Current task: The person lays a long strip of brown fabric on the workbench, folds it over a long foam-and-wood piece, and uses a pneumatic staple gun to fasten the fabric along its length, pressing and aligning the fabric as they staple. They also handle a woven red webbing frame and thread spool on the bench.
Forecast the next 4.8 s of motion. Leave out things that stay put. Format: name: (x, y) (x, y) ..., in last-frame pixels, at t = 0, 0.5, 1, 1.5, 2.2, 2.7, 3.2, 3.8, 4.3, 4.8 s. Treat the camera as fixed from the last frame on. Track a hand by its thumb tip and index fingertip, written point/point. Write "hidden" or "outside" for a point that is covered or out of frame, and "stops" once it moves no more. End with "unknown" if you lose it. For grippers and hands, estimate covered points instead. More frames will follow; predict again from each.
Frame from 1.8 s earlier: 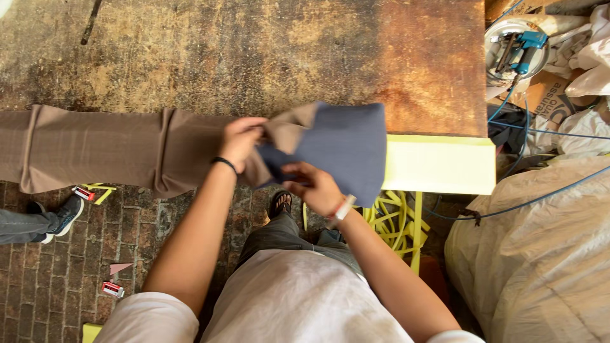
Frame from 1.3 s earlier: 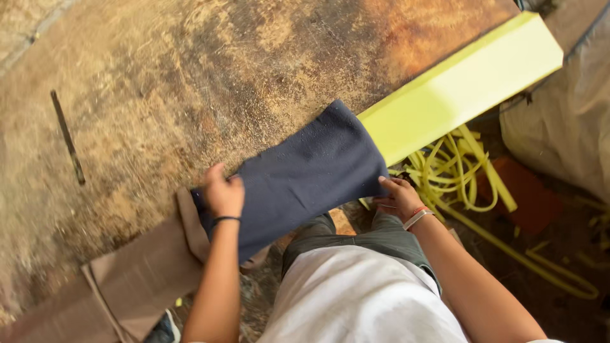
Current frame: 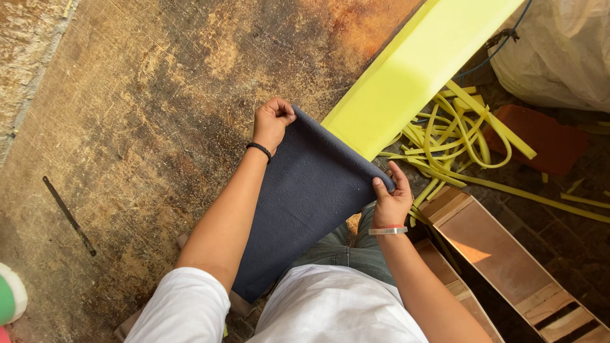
long brown fabric strip with dark blue backing: (294, 208) (284, 203) (291, 195) (283, 217) (279, 215) (280, 214) (290, 207) (228, 236) (197, 288) (219, 259)
left hand: (293, 110)/(291, 108) (285, 107)/(283, 106) (292, 99)/(294, 92) (328, 151)/(336, 134) (317, 152)/(323, 132) (308, 142)/(310, 122) (310, 142)/(307, 121) (306, 181)/(290, 153) (221, 276)/(199, 295) (290, 198)/(287, 180)
right hand: (371, 176)/(388, 160) (365, 169)/(380, 156) (369, 157)/(381, 148) (323, 182)/(340, 148) (320, 171)/(334, 145) (300, 164)/(314, 137) (357, 188)/(374, 176) (290, 159)/(302, 124) (298, 173)/(290, 136) (282, 135)/(281, 126)

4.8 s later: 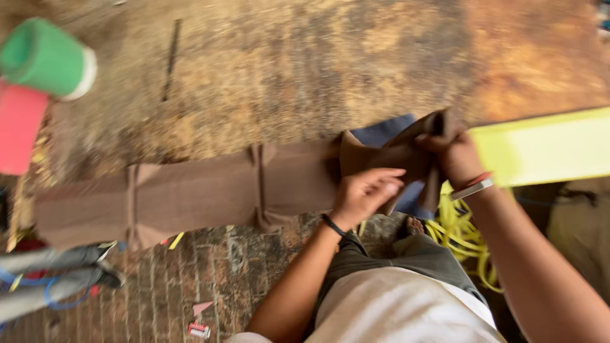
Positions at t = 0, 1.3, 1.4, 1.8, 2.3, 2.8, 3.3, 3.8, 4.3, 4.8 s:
long brown fabric strip with dark blue backing: (259, 186) (328, 177) (314, 179) (288, 175) (260, 167) stops
left hand: (388, 187)/(391, 173) (456, 175)/(430, 149) (467, 176)/(436, 150) (474, 197)/(461, 196) (331, 234)/(330, 228) (238, 258)/(240, 251) (127, 237)/(134, 231) (71, 175)/(80, 171) (50, 157)/(54, 153) (57, 157)/(65, 154)
right hand: (421, 140)/(422, 133) outside outside (437, 165)/(428, 147) (379, 166)/(388, 130) (325, 154)/(340, 118) (163, 154)/(161, 139) (83, 136)/(85, 124) (52, 85)/(41, 53) (61, 144)/(73, 131)

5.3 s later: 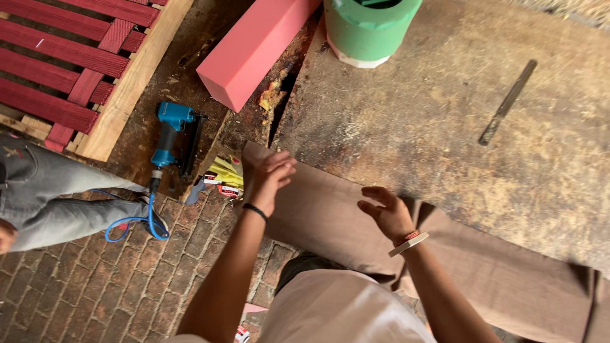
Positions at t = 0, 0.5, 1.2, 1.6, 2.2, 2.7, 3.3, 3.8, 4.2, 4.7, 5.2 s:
left hand: (286, 165)/(287, 155) (232, 181)/(225, 161) (110, 87)/(99, 76) (121, 53)/(105, 37) (127, 50)/(106, 32) (122, 15)/outside outside outside outside outside outside
right hand: (362, 204)/(365, 191) (346, 219)/(343, 207) (201, 122)/(200, 113) (176, 86)/(190, 74) (125, 87)/(132, 55) (120, 83)/(124, 44) outside outside outside outside outside

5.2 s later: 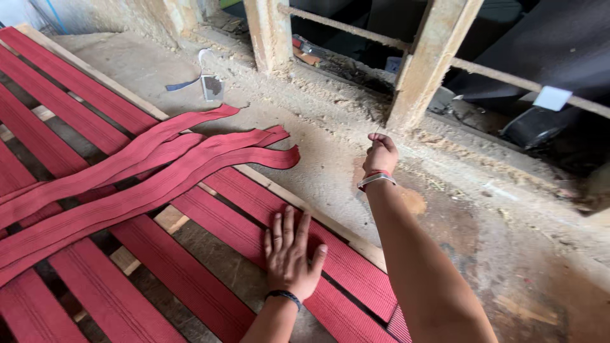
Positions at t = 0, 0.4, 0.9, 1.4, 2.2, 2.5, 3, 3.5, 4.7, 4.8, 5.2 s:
thin dark thread: (375, 136) (398, 161) (327, 208) outside hidden hidden hidden outside hidden hidden hidden
left hand: (325, 244)/(304, 209) (321, 239)/(303, 207) (320, 236)/(303, 204) outside outside unknown
right hand: (376, 139)/(372, 135) (407, 189)/(397, 184) outside outside unknown

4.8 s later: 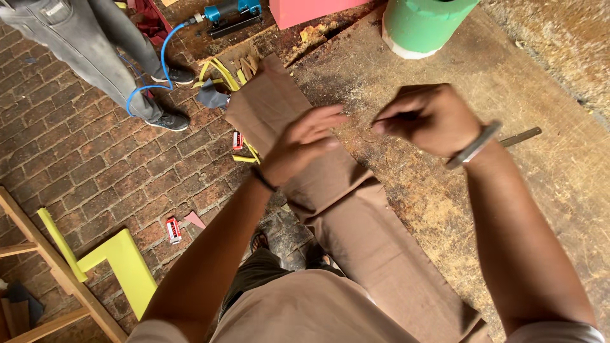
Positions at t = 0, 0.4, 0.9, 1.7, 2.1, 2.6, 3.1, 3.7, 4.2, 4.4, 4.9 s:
large metal scissors: hidden hidden hidden hidden outside outside (222, 103) (240, 171) (416, 185) (439, 174) (433, 162)
thin dark thread: (372, 129) (333, 86) (208, 69) hidden hidden hidden (225, 16) (256, 86) (398, 67) (401, 77) (378, 137)
left hand: (328, 145)/(330, 116) (273, 131)/(282, 129) (203, 9)/(251, 39) (235, 12)/(243, 17) (211, 26)/(221, 35) (201, 23)/(210, 32) (212, 11)/(223, 16) (248, 81)/(257, 80) (384, 73)/(390, 75) (392, 81)/(398, 76) (378, 123)/(382, 124)
right hand: (378, 125)/(374, 122) (356, 67)/(357, 60) (208, 40)/(203, 32) outside outside outside (199, 137)/(213, 149) (211, 197)/(212, 208) (394, 188)/(390, 206) (418, 188)/(424, 194) (388, 133)/(387, 129)

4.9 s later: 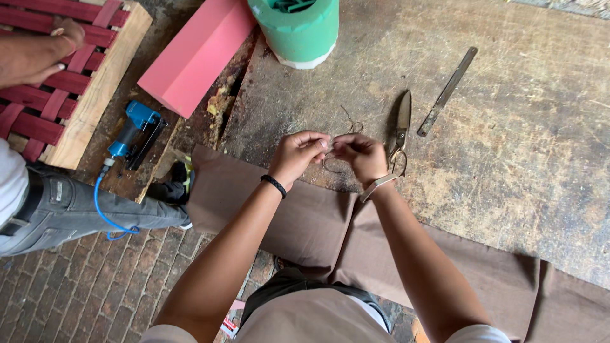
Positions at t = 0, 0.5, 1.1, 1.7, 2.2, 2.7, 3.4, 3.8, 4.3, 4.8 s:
long brown fabric strip with dark blue backing: (457, 276) (457, 276) (457, 276) (457, 276) (457, 276) (410, 268) (498, 301) (498, 301) (498, 301) (484, 295)
thin dark thread: (332, 154) (337, 171) (371, 176) (351, 187) (339, 231) (340, 232) hidden hidden hidden hidden
cut piece of thin dark thread: (353, 124) (349, 135) (349, 135) (349, 135) (349, 135) (349, 135) (346, 138) (434, 276) (524, 339) (507, 311)
left hand: (323, 144)/(328, 141) (311, 189)/(314, 184) (344, 177)/(345, 172) (343, 184)/(343, 186) (323, 266)/(319, 270) (328, 265)/(325, 267) (289, 267)/(288, 261) (421, 270)/(426, 254) (517, 277)/(514, 272) (498, 249)/(498, 252)
right hand: (339, 144)/(336, 140) (353, 177)/(355, 175) (380, 180)/(381, 179) (352, 196)/(341, 174) (354, 203)/(356, 199) (347, 204)/(355, 194) (348, 159)/(352, 153) (457, 263)/(457, 263) outside outside/(475, 339)

